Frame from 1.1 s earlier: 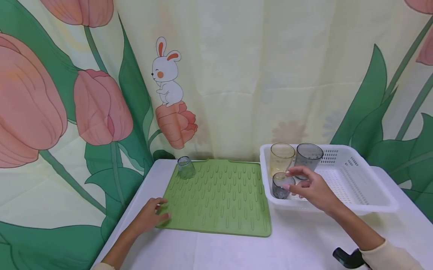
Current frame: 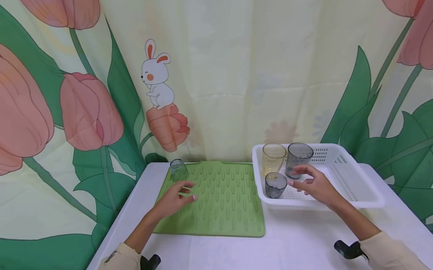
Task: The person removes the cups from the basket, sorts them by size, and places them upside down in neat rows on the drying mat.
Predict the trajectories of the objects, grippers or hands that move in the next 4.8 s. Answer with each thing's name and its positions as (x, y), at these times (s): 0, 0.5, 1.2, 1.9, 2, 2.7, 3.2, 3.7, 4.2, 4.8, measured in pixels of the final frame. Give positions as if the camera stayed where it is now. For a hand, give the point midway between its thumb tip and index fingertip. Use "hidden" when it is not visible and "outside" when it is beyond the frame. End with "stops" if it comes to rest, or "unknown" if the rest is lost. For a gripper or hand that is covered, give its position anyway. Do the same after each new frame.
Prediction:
small smoky gray glass cup: (275, 185) (275, 185) (275, 185) (275, 185) (275, 185) (275, 185) (276, 185) (277, 182) (280, 174) (272, 185)
left hand: (198, 191) (211, 187) (225, 184) (241, 180) (244, 180) (249, 179) (254, 181) (256, 181) (256, 179) (261, 180)
right hand: (295, 176) (293, 174) (288, 173) (284, 180) (284, 182) (281, 186) (280, 186) (281, 180) (284, 172) (276, 184)

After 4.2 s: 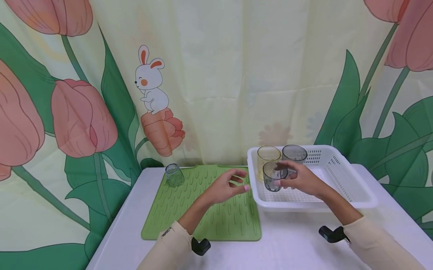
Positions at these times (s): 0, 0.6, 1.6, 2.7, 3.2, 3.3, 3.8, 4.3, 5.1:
small smoky gray glass cup: (275, 176) (266, 187) (259, 196) (255, 197) stops
left hand: (251, 182) (256, 183) (259, 193) (256, 193) (256, 190) (256, 190) (256, 191) (255, 192) (253, 195)
right hand: (279, 174) (271, 186) (263, 196) (263, 198) (260, 204) (259, 205) (256, 206) (256, 207) (261, 209)

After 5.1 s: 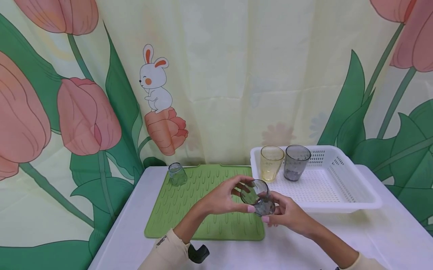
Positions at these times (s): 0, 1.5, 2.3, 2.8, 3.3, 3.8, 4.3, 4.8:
left hand: (257, 194) (253, 193) (252, 195) (252, 195) (251, 194) (250, 195) (249, 196) (246, 195)
right hand: (264, 208) (271, 201) (273, 196) (273, 196) (272, 196) (271, 194) (270, 193) (267, 190)

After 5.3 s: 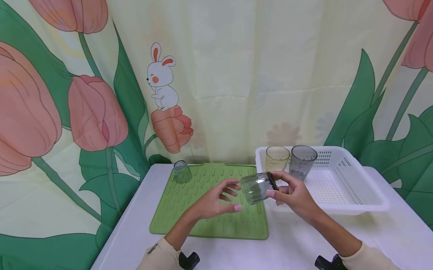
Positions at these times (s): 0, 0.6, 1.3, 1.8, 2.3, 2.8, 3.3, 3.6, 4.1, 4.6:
small smoky gray glass cup: (258, 187) (254, 183) (246, 180) (243, 179) (241, 179) (239, 177) (235, 177) (232, 177) (226, 176) (219, 175)
left hand: (243, 194) (234, 197) (219, 203) (202, 206) (185, 208) (174, 211) (166, 214) (163, 215) (162, 219) (161, 221)
right hand: (271, 185) (267, 179) (256, 175) (254, 174) (251, 173) (247, 171) (242, 171) (239, 170) (232, 169) (223, 168)

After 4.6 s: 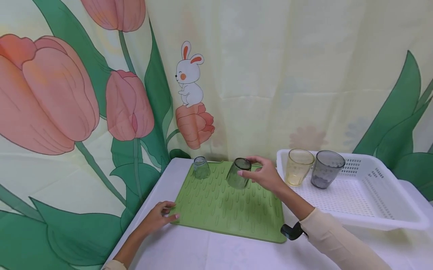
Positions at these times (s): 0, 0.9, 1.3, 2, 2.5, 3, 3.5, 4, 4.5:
small smoky gray glass cup: (239, 173) (227, 168) stops
right hand: (243, 167) (231, 162) stops

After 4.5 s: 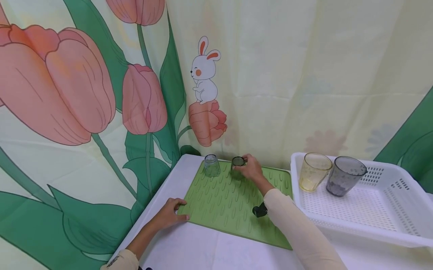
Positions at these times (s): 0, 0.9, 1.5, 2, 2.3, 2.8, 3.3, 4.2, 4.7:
left hand: (189, 213) (190, 212) (191, 207) (202, 200) (212, 195) (228, 191) (242, 186) (262, 184) (277, 185)
right hand: (240, 163) (241, 159) (247, 159) (255, 165) (262, 169) (278, 177) (296, 184) (329, 189) (348, 186)

